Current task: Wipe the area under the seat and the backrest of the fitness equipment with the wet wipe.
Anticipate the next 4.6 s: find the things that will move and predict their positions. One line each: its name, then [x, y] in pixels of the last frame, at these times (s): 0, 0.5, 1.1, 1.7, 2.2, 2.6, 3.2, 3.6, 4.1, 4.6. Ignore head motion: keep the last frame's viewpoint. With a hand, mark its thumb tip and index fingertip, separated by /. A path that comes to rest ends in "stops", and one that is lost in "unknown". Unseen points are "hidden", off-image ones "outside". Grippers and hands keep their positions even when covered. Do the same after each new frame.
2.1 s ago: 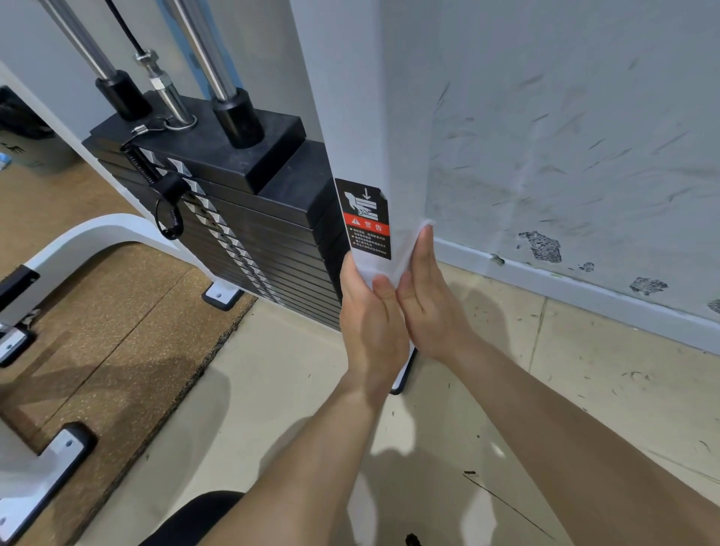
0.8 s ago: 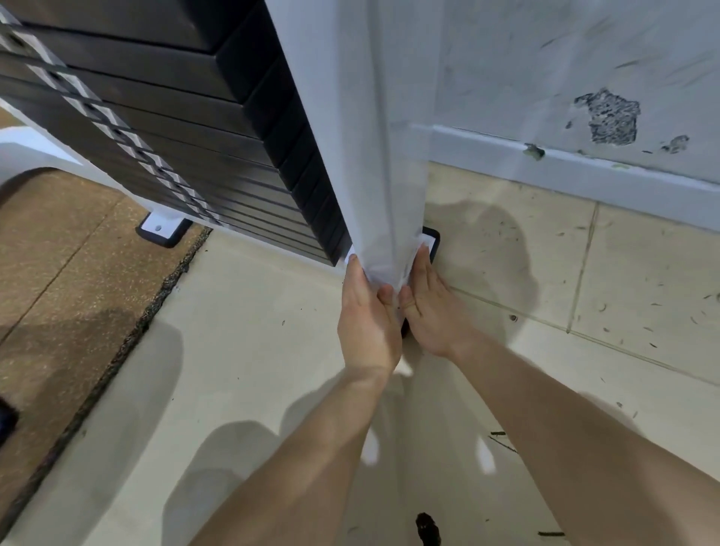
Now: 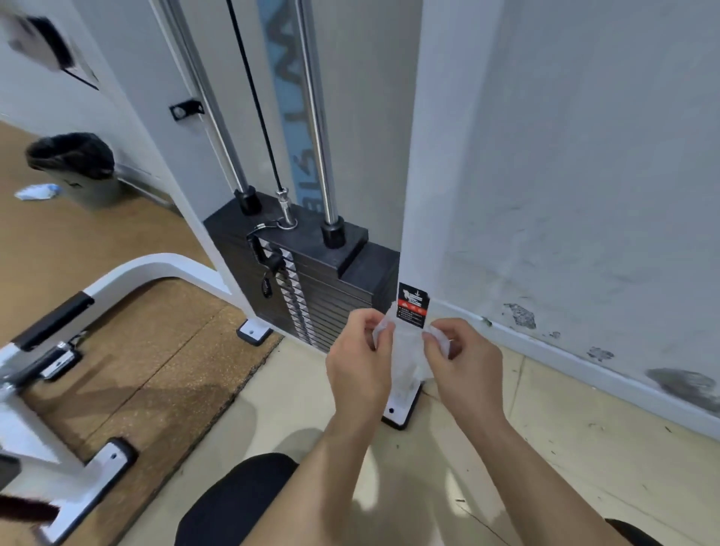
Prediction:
white wet wipe: [407, 347] [386, 221] [426, 10] outside hidden hidden [422, 22] [411, 167] [404, 241] [394, 326]
left hand: [387, 321]/[387, 321] [390, 238]/[398, 207] [411, 26]/outside outside unknown
right hand: [428, 336]/[426, 330] [400, 225]/[387, 200] [480, 76]/[494, 3] outside unknown

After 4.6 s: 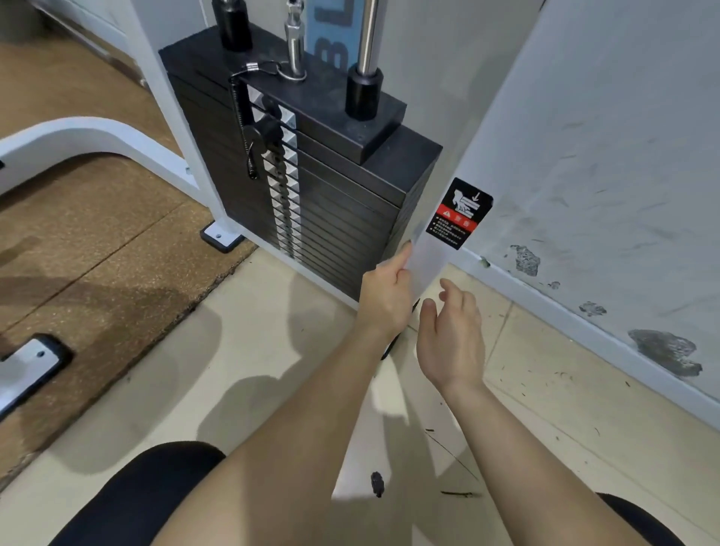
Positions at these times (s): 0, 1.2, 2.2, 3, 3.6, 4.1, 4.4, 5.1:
white wet wipe: [411, 245] [375, 326] [242, 232] [244, 231] [296, 274] [318, 284] [337, 298] [372, 337]
left hand: [396, 268]/[414, 250] [368, 325]/[372, 321] [239, 243]/[236, 228] [247, 242]/[238, 218] [306, 298]/[296, 267] [331, 314]/[322, 277] [349, 326]/[341, 289] [364, 331]/[369, 326]
right hand: [433, 298]/[445, 279] [392, 340]/[389, 332] [299, 308]/[293, 301] [311, 315]/[303, 310] [339, 335]/[332, 316] [357, 342]/[346, 331] [374, 347]/[366, 339] [384, 361]/[378, 348]

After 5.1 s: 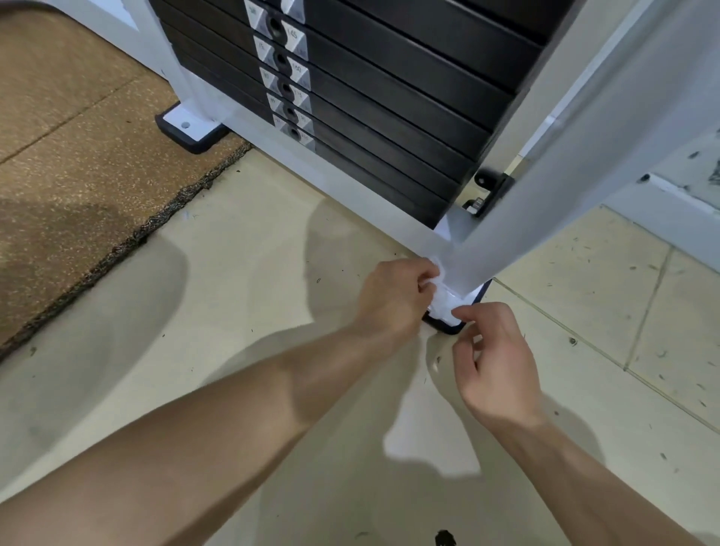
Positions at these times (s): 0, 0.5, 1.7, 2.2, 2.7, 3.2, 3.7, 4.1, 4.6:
white wet wipe: [440, 295] [441, 358] hidden hidden hidden hidden hidden hidden hidden
left hand: [427, 283]/[435, 275] [427, 338]/[438, 333] unknown
right hand: [468, 338]/[454, 314] [482, 357]/[466, 337] unknown

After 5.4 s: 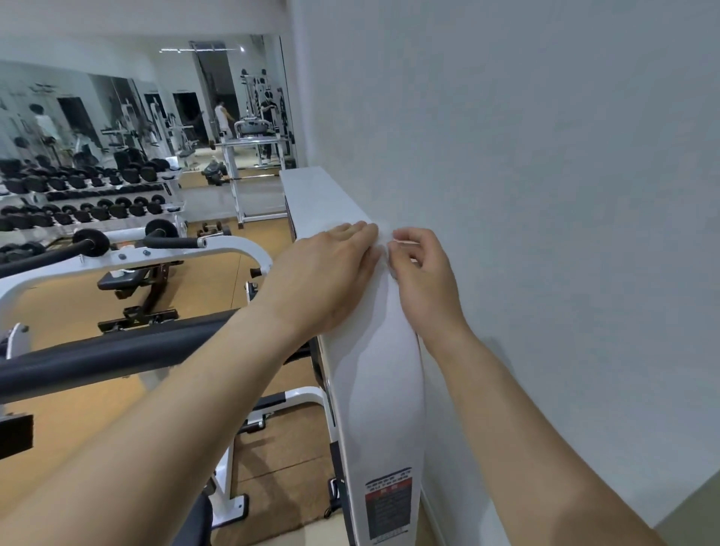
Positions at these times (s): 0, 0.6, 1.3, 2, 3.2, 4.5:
white wet wipe: [380, 236] [375, 235] [370, 268] [381, 341] [381, 446] [382, 545]
left hand: [371, 241]/[367, 235] [374, 227]/[376, 210] [363, 288]/[374, 259] [385, 389]/[408, 337] [399, 486]/[406, 450] outside
right hand: [394, 245]/[388, 240] [385, 242]/[362, 232] [406, 273]/[394, 309] [426, 387]/[412, 422] [422, 456]/[416, 419] outside/[408, 519]

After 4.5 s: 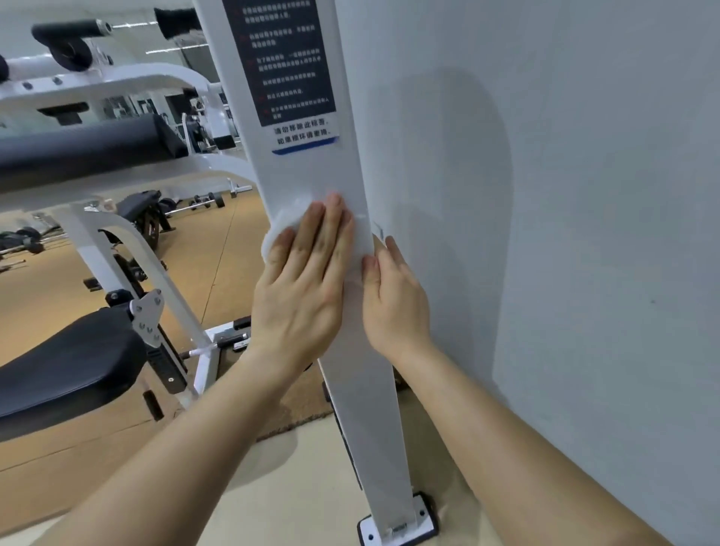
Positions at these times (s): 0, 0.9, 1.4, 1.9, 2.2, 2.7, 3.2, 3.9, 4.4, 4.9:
white wet wipe: [317, 234] [342, 333] [339, 334] [356, 374] [361, 387] [360, 391] [361, 405] [369, 435] [362, 453] [368, 449]
left hand: [331, 262]/[338, 209] [352, 351]/[356, 313] [351, 360]/[360, 322] [342, 390]/[355, 380] [338, 392]/[343, 384] [349, 393]/[326, 377] [354, 404]/[343, 394] [356, 440]/[356, 429] [330, 459]/[328, 469] [353, 455]/[348, 441]
right hand: [371, 256]/[367, 230] [382, 337]/[380, 311] [379, 341]/[384, 314] [384, 378]/[384, 375] [388, 374]/[391, 353] [384, 381]/[382, 361] [383, 386]/[385, 400] [385, 415]/[394, 397] [388, 432]/[402, 407] [392, 435]/[397, 410]

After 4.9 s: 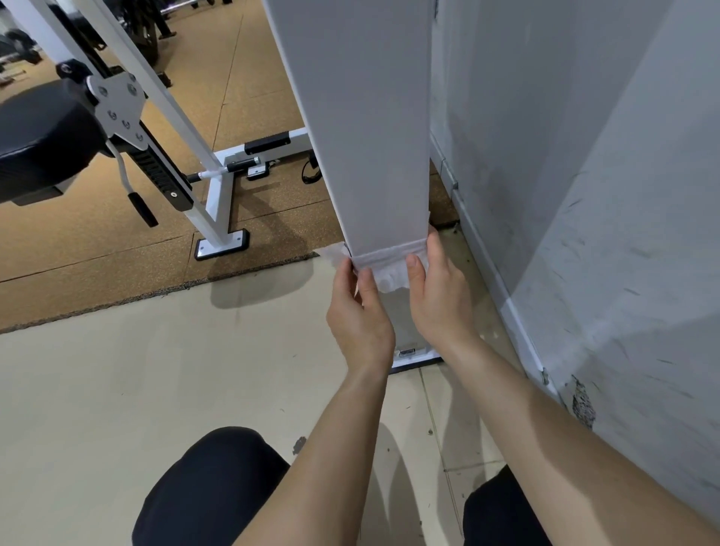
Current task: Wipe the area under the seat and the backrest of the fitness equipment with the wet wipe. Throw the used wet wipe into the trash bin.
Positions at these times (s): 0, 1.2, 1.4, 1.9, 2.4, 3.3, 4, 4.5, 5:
white wet wipe: [380, 266] [398, 318] [401, 323] [405, 344] [406, 355] [409, 351] [338, 355] [205, 381] [55, 420]
left hand: [359, 270]/[355, 255] [387, 313]/[379, 305] [388, 316]/[383, 314] [389, 339]/[390, 346] [395, 349]/[392, 356] [380, 344]/[383, 341] [329, 339]/[325, 335] [209, 389]/[210, 388] [42, 456]/[48, 455]
right hand: [413, 253]/[425, 225] [410, 310]/[418, 311] [412, 314]/[419, 313] [415, 335]/[424, 330] [418, 346]/[426, 336] [432, 325]/[428, 323] [341, 359]/[328, 319] [222, 365]/[197, 355] [53, 412]/[65, 417]

